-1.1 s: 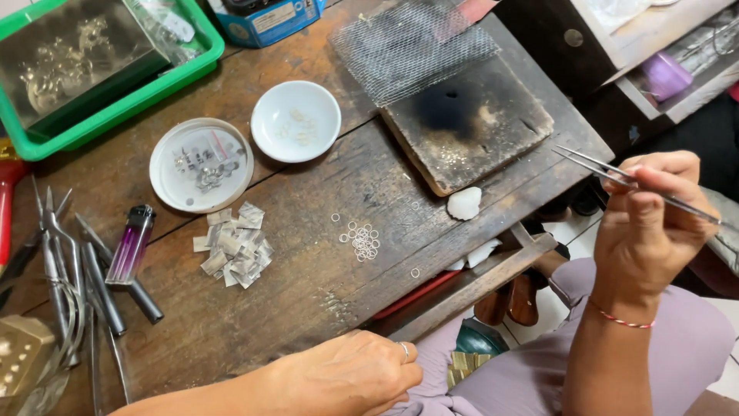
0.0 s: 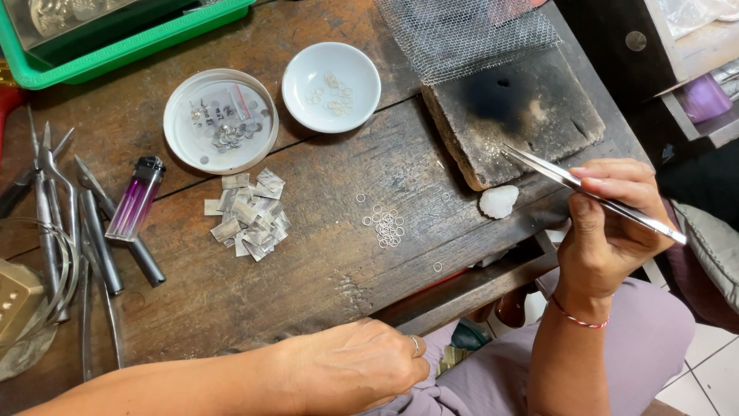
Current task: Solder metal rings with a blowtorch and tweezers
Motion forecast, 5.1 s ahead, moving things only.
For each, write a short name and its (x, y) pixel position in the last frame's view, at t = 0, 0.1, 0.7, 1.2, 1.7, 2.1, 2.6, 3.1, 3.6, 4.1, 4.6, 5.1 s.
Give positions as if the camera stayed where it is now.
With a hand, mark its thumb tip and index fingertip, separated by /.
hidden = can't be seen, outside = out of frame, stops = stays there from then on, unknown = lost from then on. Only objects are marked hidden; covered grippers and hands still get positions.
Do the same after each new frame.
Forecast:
long metal tweezers: (593, 193) (594, 193) (606, 190) (635, 174) (656, 174) (591, 192) (593, 190) (592, 192) (590, 195) (584, 192) stops
right hand: (579, 189)/(586, 185) (579, 189)/(586, 186) (593, 185)/(596, 191) (640, 176)/(650, 178) (664, 171)/(672, 175) (584, 193)/(595, 191) (585, 190)/(598, 188) (585, 191)/(597, 188) (581, 196)/(591, 192) (577, 192)/(588, 189) stops

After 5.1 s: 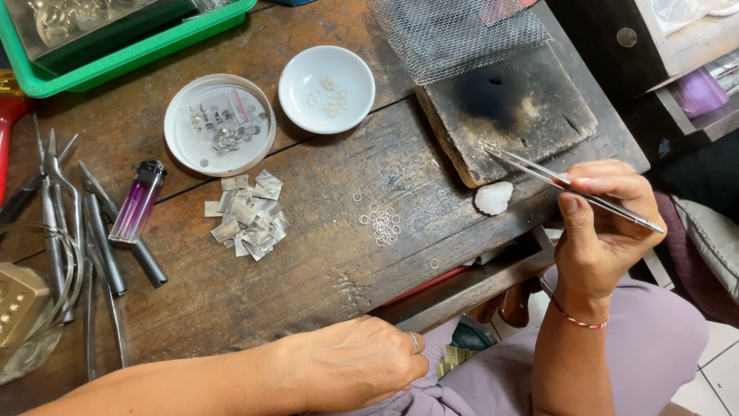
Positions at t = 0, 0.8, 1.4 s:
long metal tweezers: (575, 190) (583, 193) (643, 181)
right hand: (567, 190)/(578, 186) (576, 193)/(588, 190) (639, 181)/(652, 180)

